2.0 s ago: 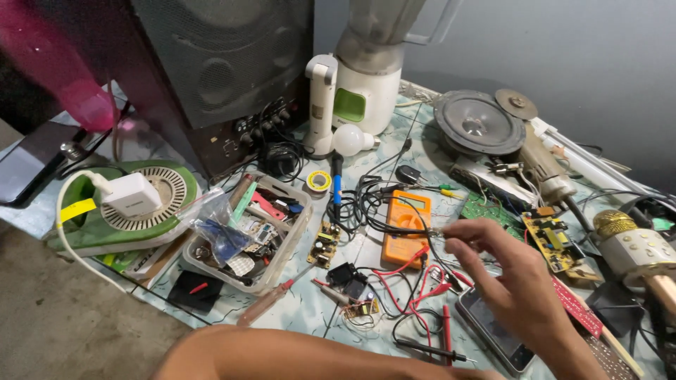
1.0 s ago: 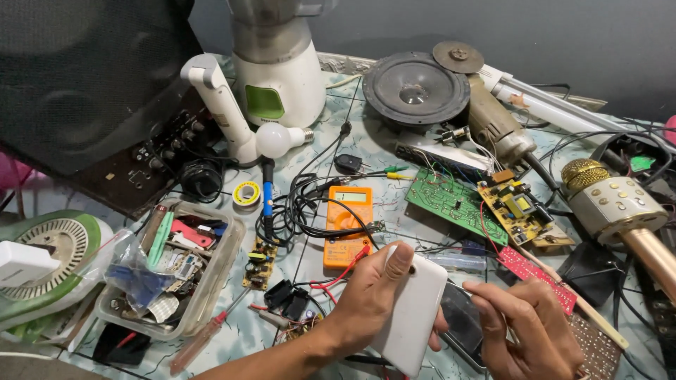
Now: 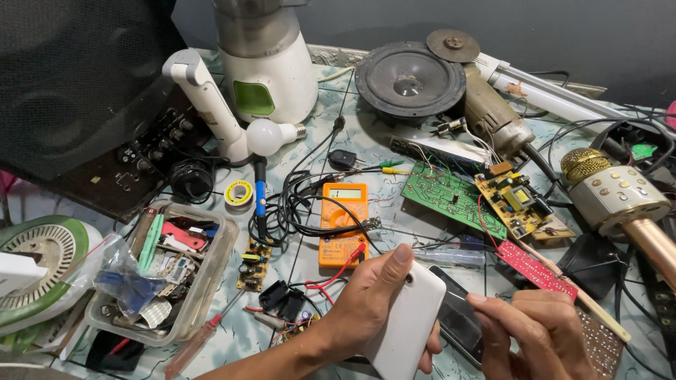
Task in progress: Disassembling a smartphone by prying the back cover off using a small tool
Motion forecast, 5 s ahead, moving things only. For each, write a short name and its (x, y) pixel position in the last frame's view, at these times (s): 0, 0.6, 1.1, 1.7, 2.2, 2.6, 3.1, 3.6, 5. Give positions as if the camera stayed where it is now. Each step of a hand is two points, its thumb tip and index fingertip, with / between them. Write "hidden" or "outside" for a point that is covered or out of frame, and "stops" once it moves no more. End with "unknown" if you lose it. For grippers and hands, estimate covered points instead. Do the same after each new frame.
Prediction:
white smartphone: (407, 320) (413, 305) (421, 315) (422, 310) (406, 320) (408, 322) (406, 321) (406, 318) (404, 316)
small metal pry tool: (459, 296) (460, 295) (464, 314) (463, 315) (461, 291) (454, 289) (451, 288) (448, 285) (447, 277)
left hand: (408, 247)/(426, 296) (446, 331)/(415, 285) (455, 349)/(427, 306) (453, 345)/(425, 305) (420, 259)/(416, 278) (421, 260)/(427, 288) (421, 257)/(428, 291) (422, 257)/(422, 281) (423, 254)/(420, 288)
right hand: (482, 306)/(477, 295) (483, 305)/(478, 293) (495, 319)/(481, 309) (494, 318)/(480, 306) (487, 301)/(479, 291) (482, 298)/(472, 288) (480, 296)/(470, 288) (476, 293)/(465, 283) (472, 294)/(462, 276)

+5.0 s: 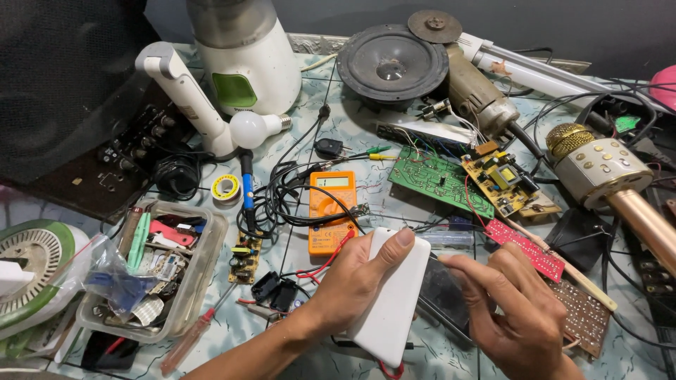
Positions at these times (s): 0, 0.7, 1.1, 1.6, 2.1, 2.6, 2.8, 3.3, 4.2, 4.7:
white smartphone: (393, 297) (391, 305) (390, 291) (392, 293) (388, 291) (390, 296) (391, 299) (391, 302) (385, 310) (389, 302)
small metal pry tool: (434, 255) (434, 256) (437, 258) (438, 269) (432, 262) (431, 265) (433, 267) (433, 267) (432, 275) (431, 278)
left hand: (409, 235)/(408, 268) (411, 232)/(415, 272) (409, 230)/(404, 263) (416, 243)/(403, 264) (411, 238)/(400, 265) (412, 240)/(406, 273) (414, 240)/(407, 274) (418, 240)/(409, 278) (418, 244)/(411, 292) (419, 248)/(410, 277)
right hand: (459, 271)/(449, 254) (459, 272)/(450, 254) (454, 271)/(442, 259) (446, 280)/(432, 287) (448, 283)/(434, 270) (465, 289)/(436, 267) (481, 297)/(444, 266) (478, 294)/(445, 266) (443, 294)/(432, 284) (439, 289)/(428, 303)

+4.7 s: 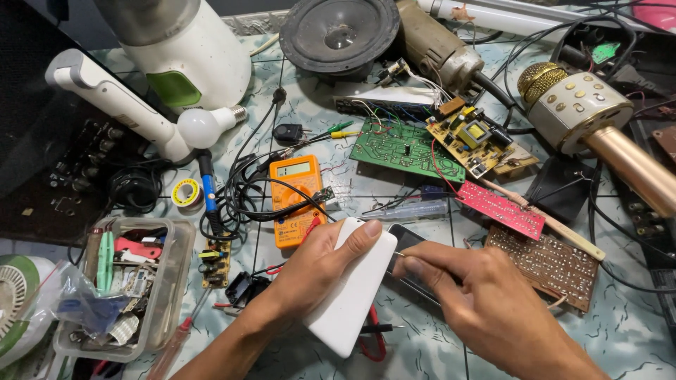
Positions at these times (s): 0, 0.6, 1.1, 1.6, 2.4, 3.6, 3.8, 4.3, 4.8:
right hand: (409, 265)/(401, 281) (451, 258)/(403, 241) (407, 265)/(394, 277) (424, 268)/(402, 262) (406, 264)/(398, 295) (405, 265)/(394, 293) (405, 266)/(398, 293) (409, 272)/(400, 276) (412, 271)/(399, 265)

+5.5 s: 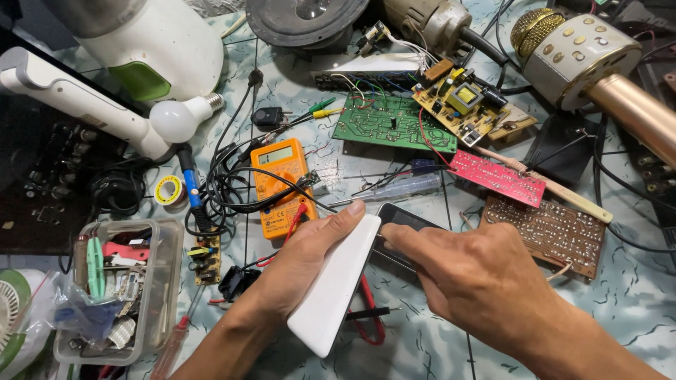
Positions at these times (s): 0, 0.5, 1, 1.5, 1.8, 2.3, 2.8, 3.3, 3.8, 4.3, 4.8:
white smartphone: (337, 285) (336, 280) (341, 277) (340, 273) (341, 271) (343, 255) (347, 231) (350, 231) (351, 229) (353, 235) (360, 255)
left hand: (360, 204)/(363, 245) (359, 201)/(361, 247) (353, 199)/(360, 245) (352, 203)/(355, 243) (357, 205)/(353, 238) (342, 205)/(332, 211) (373, 239)/(335, 170) (378, 247)/(339, 167) (376, 244)/(330, 160) (383, 247)/(331, 166) (376, 254)/(360, 171)
right hand: (429, 258)/(392, 239) (429, 247)/(391, 231) (402, 253)/(388, 250) (382, 251)/(375, 273) (383, 250)/(380, 288) (397, 246)/(389, 254) (414, 244)/(389, 234) (422, 243)/(394, 231) (401, 244)/(399, 239) (410, 250)/(392, 237) (393, 240)/(393, 242)

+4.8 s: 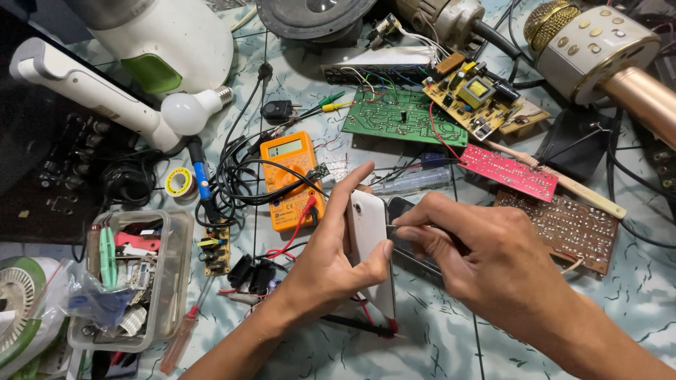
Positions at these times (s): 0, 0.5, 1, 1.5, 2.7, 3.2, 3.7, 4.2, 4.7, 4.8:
white smartphone: (371, 248) (372, 244) (375, 250) (376, 240) (375, 237) (373, 262) (370, 259) (369, 268) (367, 273) (366, 274)
left hand: (387, 247)/(372, 165) (392, 251)/(367, 164) (396, 255)/(370, 168) (397, 245)/(358, 163) (389, 238)/(360, 163) (382, 221)/(382, 185) (384, 222)/(371, 212) (378, 220)/(380, 216) (377, 220)/(385, 215) (377, 218)/(386, 215)
right hand: (405, 233)/(404, 235) (426, 241)/(411, 234) (430, 244)/(413, 243) (448, 241)/(415, 239) (429, 237)/(407, 237) (434, 238)/(399, 238) (407, 243)/(394, 234) (406, 240)/(396, 238) (391, 235)/(386, 239) (396, 230)/(386, 238)

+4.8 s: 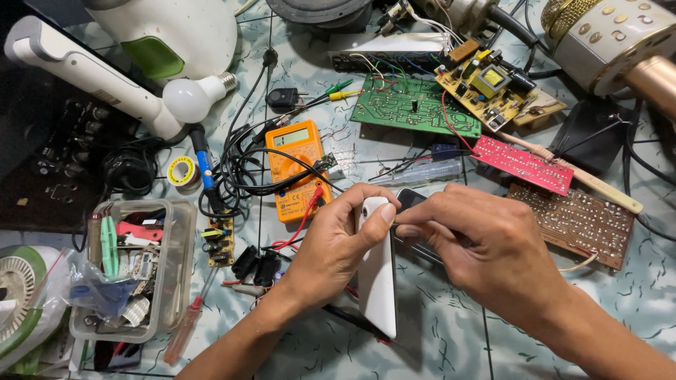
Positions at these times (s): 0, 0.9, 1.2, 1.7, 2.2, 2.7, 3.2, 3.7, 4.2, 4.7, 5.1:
white smartphone: (377, 266) (388, 241) (387, 251) (391, 258) (389, 258) (377, 242) (376, 235) (380, 235) (381, 232) (373, 230) (375, 229)
left hand: (390, 209)/(397, 207) (387, 213)/(387, 196) (385, 215)/(392, 199) (381, 214)/(398, 200) (378, 210)/(392, 203) (357, 192)/(368, 194) (354, 187)/(362, 192) (361, 195)/(370, 193) (363, 200)/(370, 193) (354, 193)/(359, 191) (366, 195)/(358, 187)
right hand: (410, 222)/(399, 230) (415, 221)/(415, 228) (431, 210)/(411, 218) (427, 219)/(407, 213) (428, 220)/(407, 217) (446, 226)/(402, 231) (450, 232)/(408, 230) (452, 225)/(402, 216) (441, 236)/(404, 211) (443, 230)/(398, 217) (434, 228)/(399, 218)

